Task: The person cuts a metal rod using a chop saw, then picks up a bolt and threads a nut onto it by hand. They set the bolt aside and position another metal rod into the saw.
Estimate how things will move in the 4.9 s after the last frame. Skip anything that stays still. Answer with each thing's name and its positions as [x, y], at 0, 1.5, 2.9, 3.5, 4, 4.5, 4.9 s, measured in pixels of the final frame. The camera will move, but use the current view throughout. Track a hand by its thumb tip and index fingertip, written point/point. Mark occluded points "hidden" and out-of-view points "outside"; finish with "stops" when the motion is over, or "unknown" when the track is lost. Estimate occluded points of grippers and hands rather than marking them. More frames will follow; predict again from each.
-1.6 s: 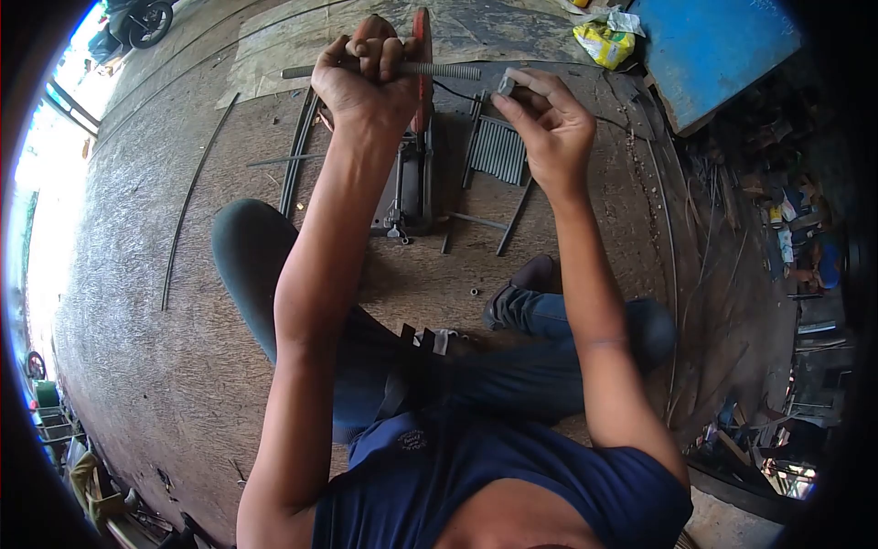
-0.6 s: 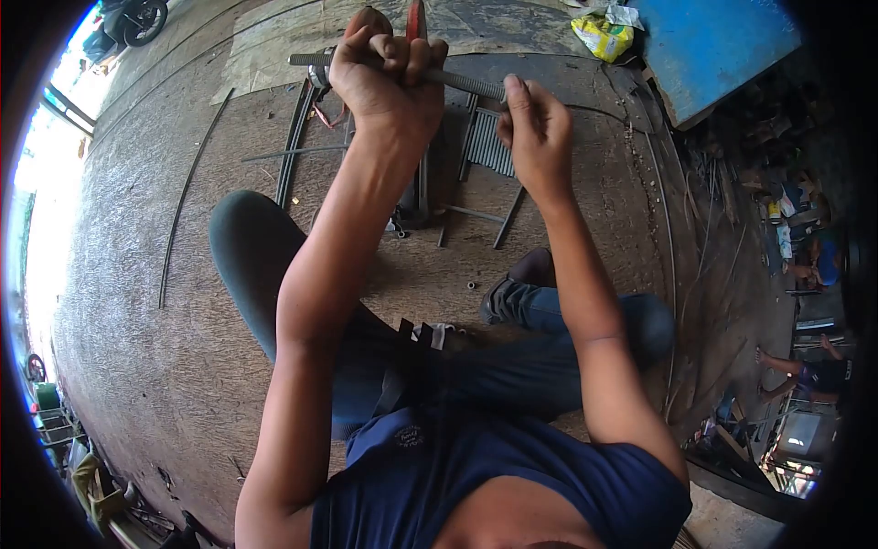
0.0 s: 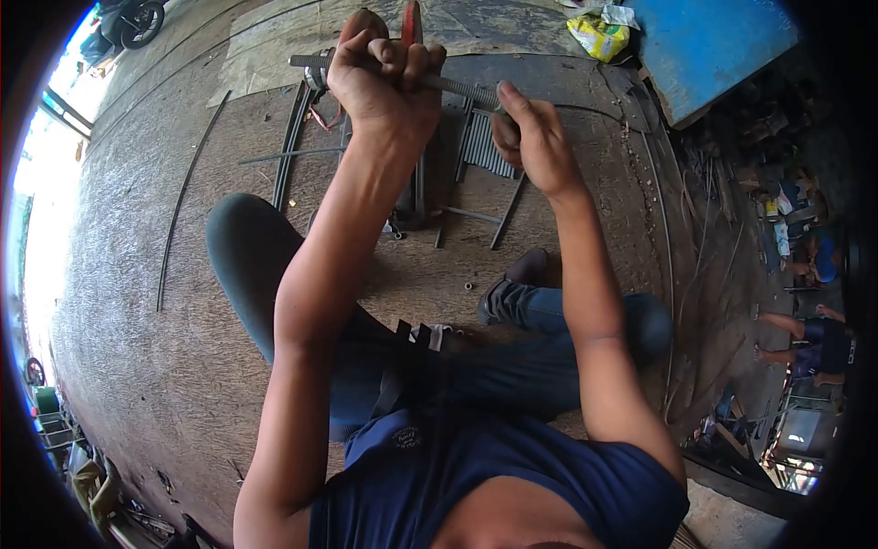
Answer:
steel hex nut: [503, 100] [498, 98] [493, 99] [489, 100] [479, 98] [486, 100] [489, 101]
right hand: [507, 93]/[500, 139] [489, 105]/[490, 107] [491, 101]/[487, 101] [482, 108]/[490, 85] [478, 110]/[479, 91] [482, 113]/[483, 97] [480, 110]/[477, 100]

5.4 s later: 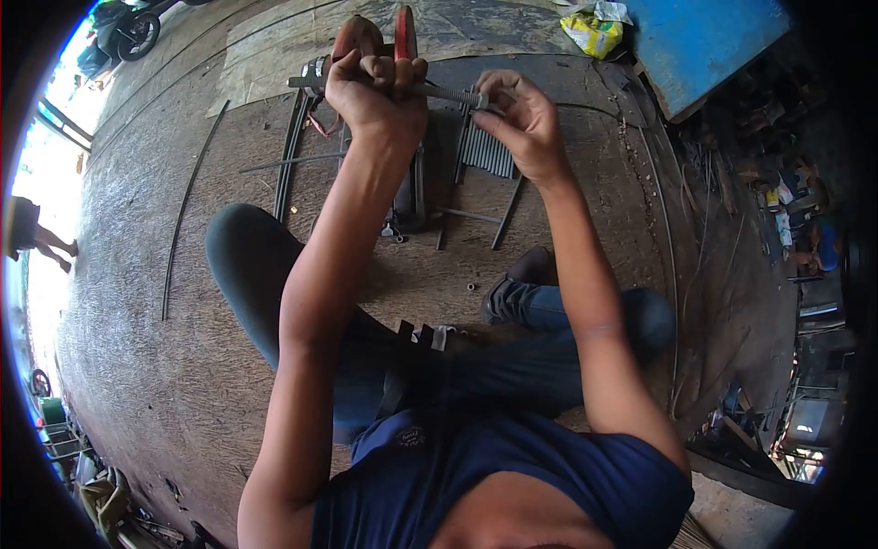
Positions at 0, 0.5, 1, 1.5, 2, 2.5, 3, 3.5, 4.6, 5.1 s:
cut threaded rod (bolt): [388, 86] [388, 88] [382, 87] [437, 104] [489, 119] [547, 138] [525, 153] [516, 156] stops
steel hex nut: [481, 102] [481, 102] [520, 90] [480, 224] [389, 292] stops
left hand: [353, 54]/[368, 70] [352, 55]/[369, 56] [356, 53]/[365, 68] [438, 69]/[447, 81] [503, 101]/[494, 112] [401, 17]/outside [334, 54]/[351, 17] [320, 66]/[341, 10] [317, 64]/[334, 11] [319, 54]/[333, 11]
right hand: [483, 98]/[478, 85] [479, 104]/[473, 94] [529, 86]/[516, 96] [482, 215]/[481, 216] [505, 134]/[497, 126] [547, 138]/[548, 138] [523, 154]/[527, 155] [526, 145]/[530, 146] [515, 157]/[520, 154] [514, 180]/[519, 154]

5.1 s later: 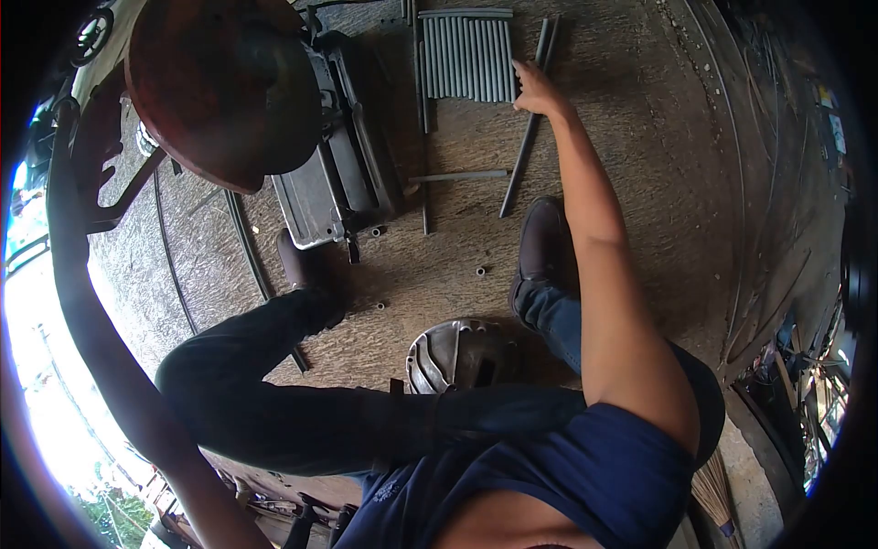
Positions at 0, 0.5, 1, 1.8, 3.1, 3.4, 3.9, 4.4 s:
left hand: [106, 165]/[76, 113] [104, 162]/[78, 110] [106, 170]/[77, 114] [105, 178]/[76, 119] [82, 154]/[77, 128] [75, 146]/[86, 129] unknown
right hand: [515, 100]/[513, 58] [511, 99]/[518, 54] [506, 62]/[516, 60] [509, 62]/[514, 57] [479, 78]/[513, 49] [479, 81]/[512, 48] [492, 91]/[507, 85] [449, 190]/[447, 166]

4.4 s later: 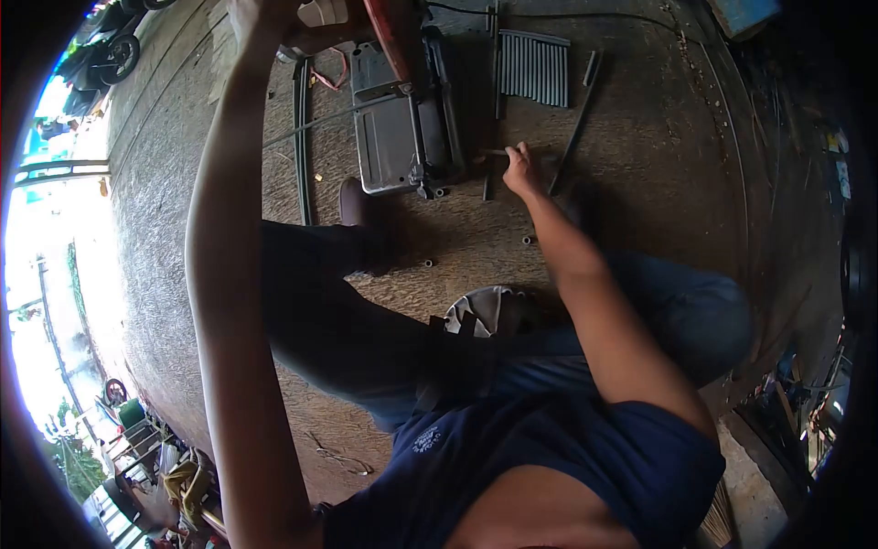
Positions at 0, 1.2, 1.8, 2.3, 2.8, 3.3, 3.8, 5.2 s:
long threaded metal rod: [338, 114] [338, 114] [338, 114] [338, 114] [338, 114] [338, 114] [337, 115] [372, 95]
left hand: outside outside outside outside outside [244, 5]/[237, 9] [317, 123]/[326, 128] [356, 102]/[352, 117]
right hand: [510, 165]/[511, 146] [433, 179]/[424, 186] [398, 223]/[402, 233] [469, 184]/[458, 190] [461, 180]/[449, 189] [472, 172]/[463, 181] [477, 131]/[466, 130] [451, 82]/[454, 89]

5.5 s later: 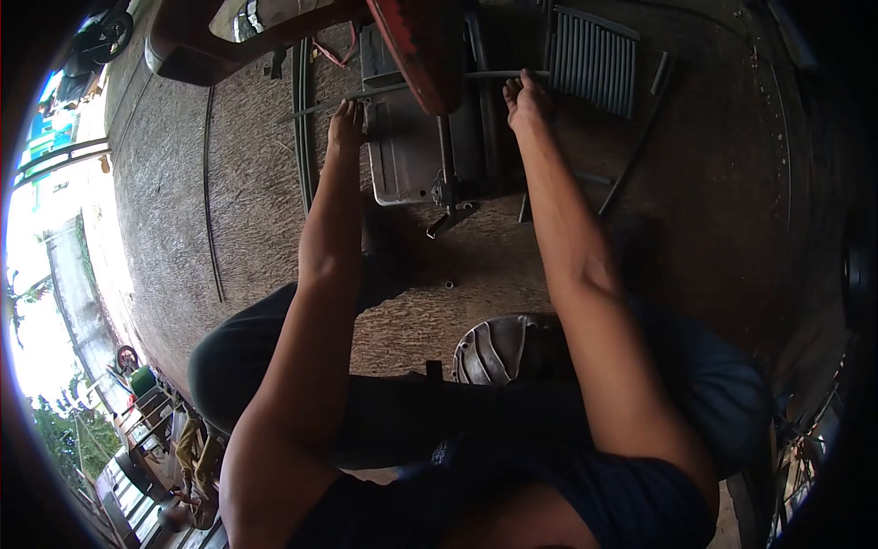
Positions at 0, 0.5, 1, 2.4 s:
long threaded metal rod: [410, 85] [419, 82] [425, 80] [430, 83]
cut threaded rod: [580, 176] [580, 176] [580, 176] [520, 78]
left hand: [335, 97]/[354, 99] [348, 93]/[356, 93] [359, 90]/[365, 94] [365, 89]/[370, 97]

